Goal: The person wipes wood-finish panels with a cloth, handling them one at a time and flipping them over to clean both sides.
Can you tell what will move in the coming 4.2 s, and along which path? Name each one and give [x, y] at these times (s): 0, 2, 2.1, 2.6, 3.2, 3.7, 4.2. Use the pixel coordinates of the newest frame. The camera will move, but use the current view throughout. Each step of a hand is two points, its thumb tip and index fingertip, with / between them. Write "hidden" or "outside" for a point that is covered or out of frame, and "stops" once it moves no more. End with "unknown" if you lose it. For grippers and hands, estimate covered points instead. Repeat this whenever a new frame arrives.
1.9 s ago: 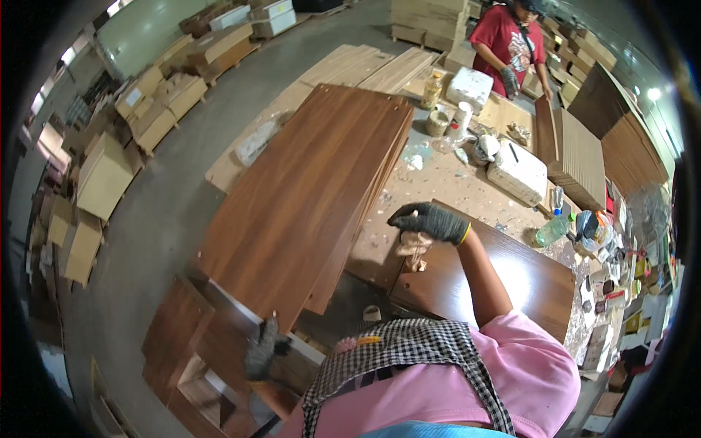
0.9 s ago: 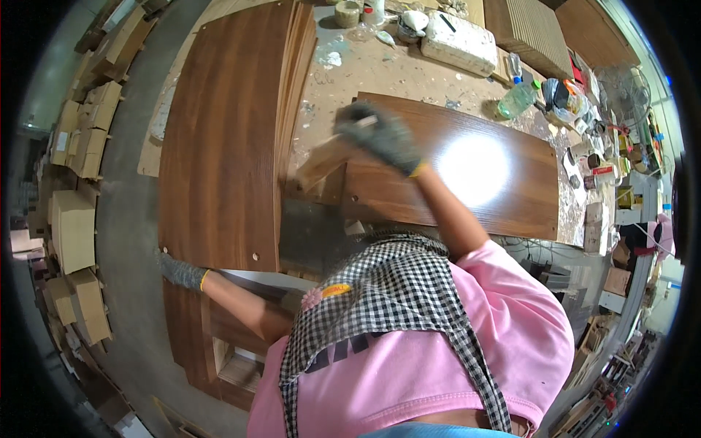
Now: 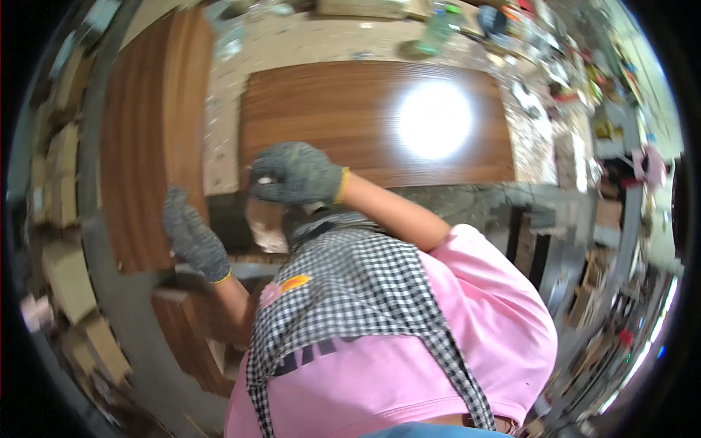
stained beige cloth: [267, 222] [404, 109] [404, 109] [387, 102] [186, 187] [201, 14] [196, 47]
left hand: [188, 208]/[178, 194] [182, 238]/[164, 234] [250, 208]/[228, 201] [317, 277]/[303, 267] [99, 177]/[82, 180] [105, 159]/[98, 171] [108, 173]/[100, 184]
right hand: [262, 194]/[258, 182] [443, 136]/[441, 120] [449, 134]/[450, 120] [404, 149]/[393, 124] [190, 205]/[195, 176] [191, 36]/[192, 27] [186, 68]/[189, 57]

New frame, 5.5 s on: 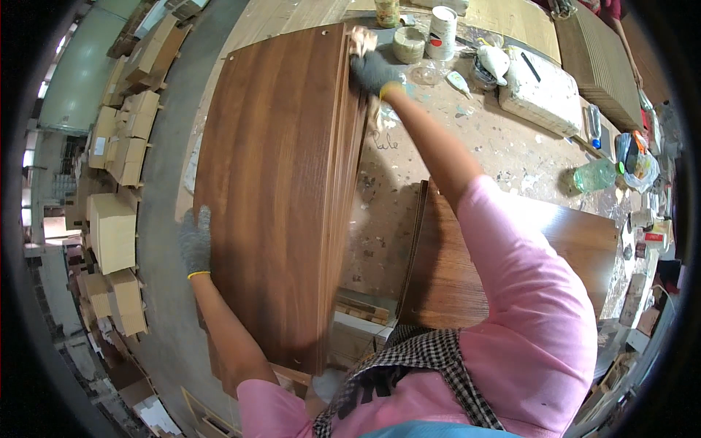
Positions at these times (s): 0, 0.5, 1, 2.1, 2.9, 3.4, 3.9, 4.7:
stained beige cloth: [363, 44] [349, 186] [309, 123] [351, 178] [358, 188] [344, 162] [334, 221] [331, 207]
left hand: [205, 212]/[192, 212] [212, 211]/[197, 214] [206, 211]/[193, 212] [209, 213]/[191, 214] [210, 209]/[191, 207] [211, 201]/[192, 197] [212, 203]/[191, 200] [204, 198]/[191, 193]
right hand: [353, 59]/[359, 57] [343, 228]/[348, 194] [310, 154]/[304, 119] [336, 232]/[341, 221] [344, 248]/[350, 243] [333, 223]/[338, 203] [355, 282]/[353, 256] [342, 303]/[342, 293]

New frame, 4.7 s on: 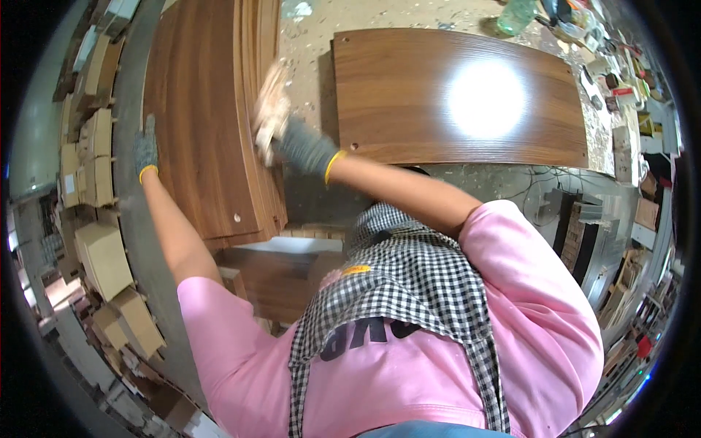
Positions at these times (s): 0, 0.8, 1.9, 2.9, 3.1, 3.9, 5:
stained beige cloth: [271, 112] [515, 108] [503, 99] [524, 115] [528, 79] stops
thin dark scraper blade: outside outside outside outside outside outside [265, 24]
left hand: [152, 122]/[144, 133] [337, 142]/[312, 131] [320, 160]/[305, 153] [329, 148]/[315, 147] [328, 154]/[312, 152] [343, 166]/[328, 163] [351, 166]/[338, 163]
right hand: [278, 163]/[278, 156] [536, 110]/[536, 90] [518, 132]/[518, 99] [549, 123]/[537, 101] [563, 95]/[553, 77] outside [259, 34]/[256, 33]

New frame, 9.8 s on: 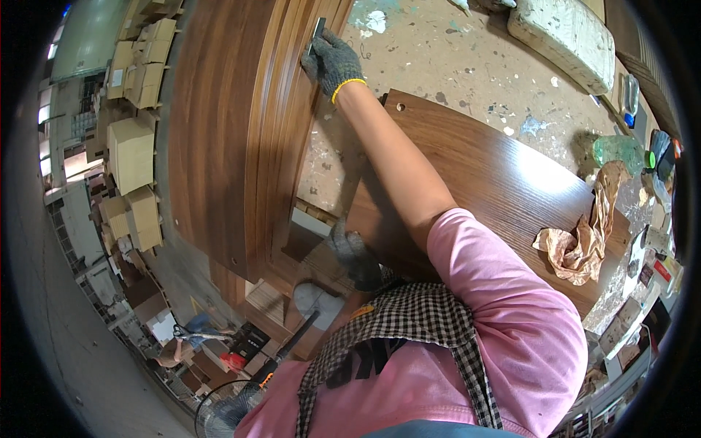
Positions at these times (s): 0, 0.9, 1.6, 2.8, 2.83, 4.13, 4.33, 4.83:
stained beige cloth: [580, 243] [580, 243] [580, 243] [610, 187] [628, 162] hidden hidden [612, 80]
thin dark scraper blade: [318, 30] hidden [533, 8] stops
green plastic bottle: [620, 152] [620, 152] [620, 152] [620, 152] [620, 152] [620, 152] [642, 141] [670, 168]
left hand: [349, 234]/[346, 225] [353, 231]/[349, 222] [352, 226]/[343, 212] [428, 285]/[430, 273] [423, 283]/[425, 270] [431, 282]/[430, 274] [427, 285]/[424, 281] [442, 322]/[441, 308]
right hand: [315, 40]/[312, 36] outside [526, 12]/[532, 5] [642, 228]/[648, 225] [663, 207]/[668, 206] [627, 111]/[627, 97] unknown

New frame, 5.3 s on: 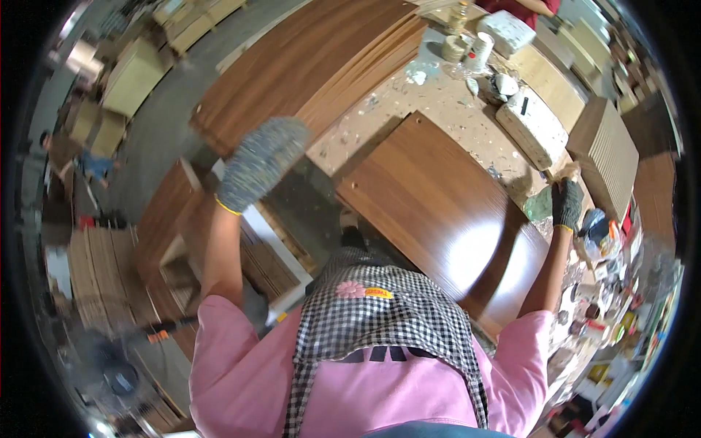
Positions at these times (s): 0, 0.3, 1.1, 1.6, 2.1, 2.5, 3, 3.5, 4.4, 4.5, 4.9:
stained beige cloth: [567, 175] [578, 211] [428, 49] [421, 68] [381, 116] [422, 71] [432, 61] [385, 92] [381, 102] [381, 101] [360, 104]
left hand: [291, 151]/[304, 137] [264, 53]/[261, 40] [292, 26]/[278, 22] [270, 34]/[264, 32] [268, 40]/[259, 28] [273, 36]/[266, 29] [283, 29]/[273, 31] [287, 29]/[275, 30] [304, 5]/[300, 10] [303, 5]/[300, 11] [304, 5]/[301, 3]
right hand: [558, 184]/[563, 183] [595, 204]/[595, 205] [415, 33]/[425, 38] [398, 36]/[409, 45] [368, 76]/[374, 89] [400, 40]/[406, 57] [411, 33]/[421, 43] [348, 61]/[376, 57] [356, 83]/[375, 83] [356, 81]/[371, 85] [311, 98]/[346, 88]

